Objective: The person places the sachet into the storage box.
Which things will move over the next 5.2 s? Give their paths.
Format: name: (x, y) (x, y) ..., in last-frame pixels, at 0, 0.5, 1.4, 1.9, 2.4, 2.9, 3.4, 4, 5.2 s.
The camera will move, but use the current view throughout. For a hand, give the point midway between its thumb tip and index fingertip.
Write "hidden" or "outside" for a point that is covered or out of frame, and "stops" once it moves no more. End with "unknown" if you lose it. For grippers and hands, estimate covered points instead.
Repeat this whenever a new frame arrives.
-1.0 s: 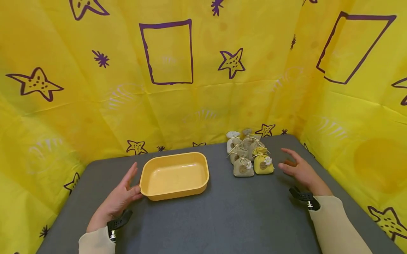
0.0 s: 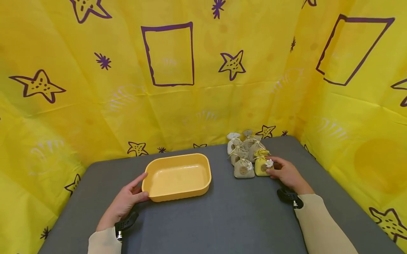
yellow sachet with white flower: (263, 165) (264, 166) (265, 166) (267, 164) (252, 147) (207, 143) (181, 157) (172, 169) (167, 171)
right hand: (265, 165) (265, 169) (268, 170) (270, 166) (256, 149) (210, 145) (181, 158) (171, 171) (181, 160)

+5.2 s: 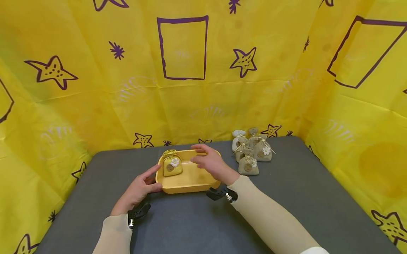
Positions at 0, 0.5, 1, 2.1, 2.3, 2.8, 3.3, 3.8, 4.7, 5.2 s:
beige sachet with white flower: (248, 166) (248, 166) (248, 166) (248, 167) (248, 169) (248, 172) (248, 173) (249, 174) (248, 160) (218, 153)
right hand: (188, 154) (248, 167) (266, 169) (247, 167) (247, 170) (248, 172) (248, 172) (250, 173) (252, 159) (218, 154)

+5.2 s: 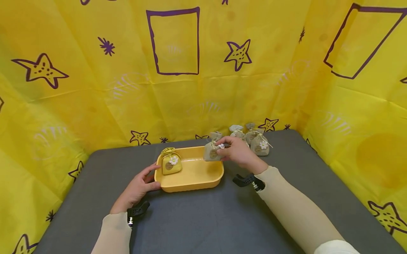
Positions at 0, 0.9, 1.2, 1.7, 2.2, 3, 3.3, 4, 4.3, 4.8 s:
beige sachet with white flower: (214, 150) (191, 161) stops
right hand: (214, 150) (189, 160) (187, 161) (189, 163) (198, 156) (280, 161) (284, 158) (265, 147) (259, 149) (258, 149)

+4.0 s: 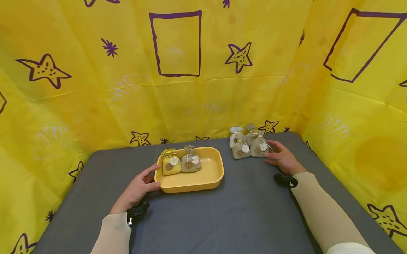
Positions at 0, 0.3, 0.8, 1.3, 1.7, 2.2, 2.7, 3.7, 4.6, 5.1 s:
beige sachet with white flower: (259, 147) (259, 149) (259, 151) (260, 157) (264, 163) (240, 155) (214, 153) (209, 160) stops
right hand: (265, 148) (259, 150) (258, 151) (260, 159) (264, 165) (242, 157) (214, 155) (210, 156) (235, 161) (249, 157)

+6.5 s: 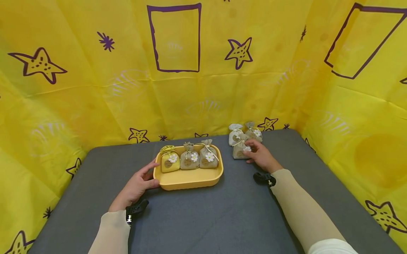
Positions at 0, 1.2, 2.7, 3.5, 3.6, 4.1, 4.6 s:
beige sachet with white flower: (241, 150) (244, 151) (179, 164) (168, 173) stops
right hand: (241, 150) (244, 149) (175, 163) (164, 173) (164, 172) (173, 169) (205, 165)

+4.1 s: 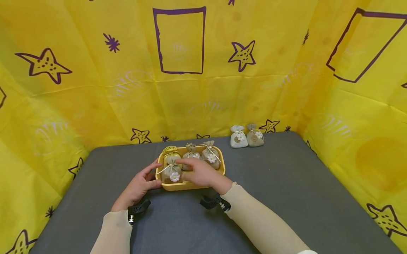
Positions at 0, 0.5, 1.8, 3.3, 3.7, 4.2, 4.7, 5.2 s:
beige sachet with white flower: (255, 138) (255, 138) (255, 138) (254, 137) (255, 140) (256, 142) (258, 149) (260, 161)
right hand: (175, 170) (208, 166) (277, 158) (256, 137) (255, 142) (254, 142) (255, 147) (259, 161)

